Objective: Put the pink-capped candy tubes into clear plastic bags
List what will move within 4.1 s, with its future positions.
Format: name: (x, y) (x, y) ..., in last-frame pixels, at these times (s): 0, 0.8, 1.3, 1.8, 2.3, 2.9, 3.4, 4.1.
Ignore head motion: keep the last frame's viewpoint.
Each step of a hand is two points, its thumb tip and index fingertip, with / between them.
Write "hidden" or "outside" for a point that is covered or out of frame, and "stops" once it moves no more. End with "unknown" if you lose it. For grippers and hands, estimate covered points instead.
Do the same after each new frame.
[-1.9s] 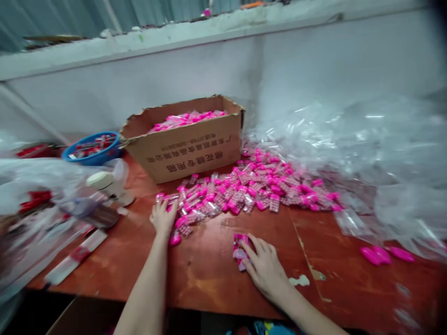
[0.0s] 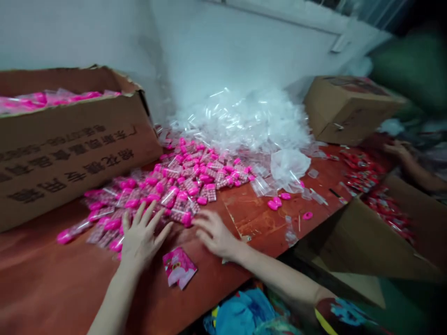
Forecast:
heap of pink-capped candy tubes: (171, 186) (155, 196) (161, 190) (160, 197) (163, 200) (166, 204) stops
left hand: (168, 223)/(168, 210) (204, 188)/(204, 181) (206, 193)/(210, 190) (202, 251)/(213, 240) unknown
right hand: (200, 226)/(197, 217) (201, 185)/(201, 176) (227, 169)/(225, 164) (222, 173)/(222, 167) (220, 174)/(219, 170) (183, 274)/(179, 259) (182, 273)/(180, 261) (186, 267)/(182, 259)

